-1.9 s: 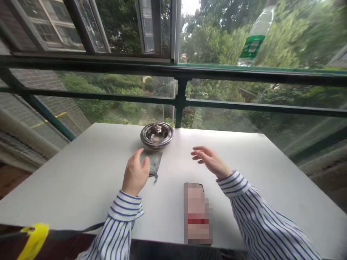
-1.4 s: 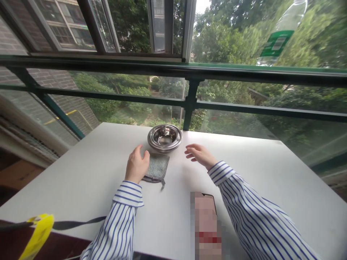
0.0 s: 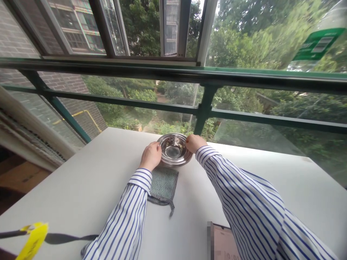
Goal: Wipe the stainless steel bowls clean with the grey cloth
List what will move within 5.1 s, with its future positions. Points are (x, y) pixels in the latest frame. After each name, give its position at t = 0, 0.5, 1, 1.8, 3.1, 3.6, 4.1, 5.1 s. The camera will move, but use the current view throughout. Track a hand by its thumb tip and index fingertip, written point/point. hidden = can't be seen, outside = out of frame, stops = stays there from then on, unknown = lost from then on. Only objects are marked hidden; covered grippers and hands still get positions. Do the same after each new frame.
small stainless steel bowl: (173, 149) (172, 148) (172, 147) (179, 140) (222, 188) (221, 187) (222, 188) (237, 204)
left hand: (160, 146)/(163, 145) (159, 146)/(163, 151) (161, 142)/(164, 144) (162, 139)/(162, 138) (193, 175)/(195, 172) (194, 177)/(194, 173) (194, 178)/(193, 173) (150, 172)/(147, 174)

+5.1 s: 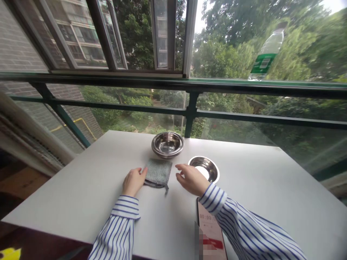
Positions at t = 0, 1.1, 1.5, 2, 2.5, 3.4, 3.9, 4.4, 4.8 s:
grey cloth: (157, 173) (166, 167) (175, 171) (182, 180) (182, 180) (171, 171) (173, 178) (178, 182) (180, 180)
left hand: (147, 169)/(145, 171) (161, 161)/(164, 160) (176, 169)/(176, 162) (157, 164)/(161, 162) (172, 198)/(171, 163) (179, 172)/(182, 163) (171, 174)/(169, 159) (151, 165)/(142, 156) (160, 177)/(158, 179)
right hand: (178, 174)/(174, 168) (168, 174)/(163, 162) (176, 176)/(171, 166) (200, 163)/(199, 162) (174, 151)/(170, 145) (176, 176)/(174, 176) (184, 157)/(184, 161) (202, 154)/(201, 149) (202, 165)/(199, 166)

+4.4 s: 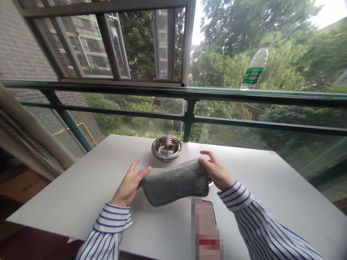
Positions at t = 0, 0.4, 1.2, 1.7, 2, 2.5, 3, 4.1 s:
small stainless steel bowl: (210, 180) (210, 180) (210, 180) (210, 180) (210, 180) (197, 176) (194, 177) (198, 178)
grey cloth: (175, 182) (177, 179) (182, 185) (188, 183) (205, 168) (222, 176) (206, 176) (196, 182)
left hand: (151, 168)/(142, 159) (160, 180)/(158, 181) (172, 168)/(178, 164) (183, 167)/(185, 163) (193, 161)/(214, 164) (189, 174)/(185, 173) (187, 176)/(183, 169) (186, 178)/(186, 172)
right hand: (199, 157)/(199, 153) (200, 168)/(197, 169) (189, 172)/(187, 175) (194, 188)/(196, 168) (209, 178)/(207, 163) (233, 170)/(225, 164) (208, 191)/(202, 176) (190, 194)/(185, 182)

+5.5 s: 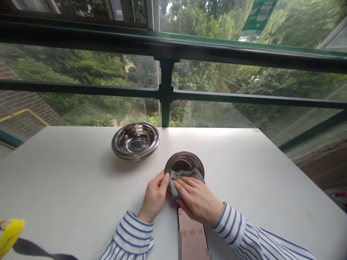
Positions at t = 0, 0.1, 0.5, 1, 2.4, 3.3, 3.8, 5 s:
grey cloth: (183, 181) (181, 179) (189, 181) (179, 179) (184, 180) (180, 178) (188, 178) (176, 178)
left hand: (170, 175)/(174, 179) (169, 176)/(174, 179) (168, 173)/(169, 181) (167, 173)/(168, 182) (171, 174)/(172, 167) (166, 171)/(169, 174) (168, 171)/(171, 170) (165, 170)/(168, 173)
right hand: (177, 199)/(171, 183) (173, 198)/(168, 180) (185, 200)/(178, 188) (170, 194)/(165, 180) (178, 196)/(173, 186) (175, 195)/(169, 182) (186, 197)/(177, 185) (166, 192)/(163, 176)

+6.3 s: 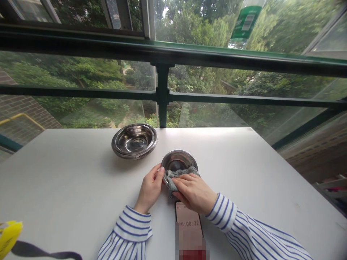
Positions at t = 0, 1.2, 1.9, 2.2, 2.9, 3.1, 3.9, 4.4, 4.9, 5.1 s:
right hand: (174, 193)/(170, 183) (168, 189)/(163, 175) (169, 191)/(166, 179) (181, 195)/(175, 185) (182, 195)/(175, 184) (178, 191)/(172, 180) (180, 193)/(175, 183) (174, 194)/(170, 182) (166, 191)/(164, 178) (175, 196)/(171, 184)

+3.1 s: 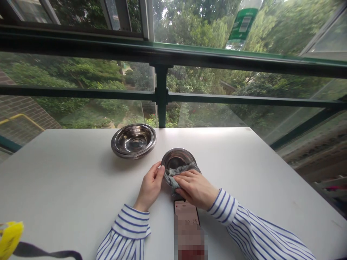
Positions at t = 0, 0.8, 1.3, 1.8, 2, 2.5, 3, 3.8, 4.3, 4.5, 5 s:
grey cloth: (183, 175) (184, 176) (179, 178) (175, 177) (180, 178) (174, 178) (178, 178) (180, 177) (176, 178) (182, 177) (179, 179)
right hand: (177, 191)/(172, 180) (180, 192)/(174, 183) (174, 194)/(169, 182) (166, 190)/(163, 177) (174, 195)/(170, 184) (165, 191)/(163, 174) (171, 195)/(166, 181) (173, 194)/(170, 185) (167, 190)/(166, 180) (175, 194)/(170, 184) (169, 192)/(167, 182)

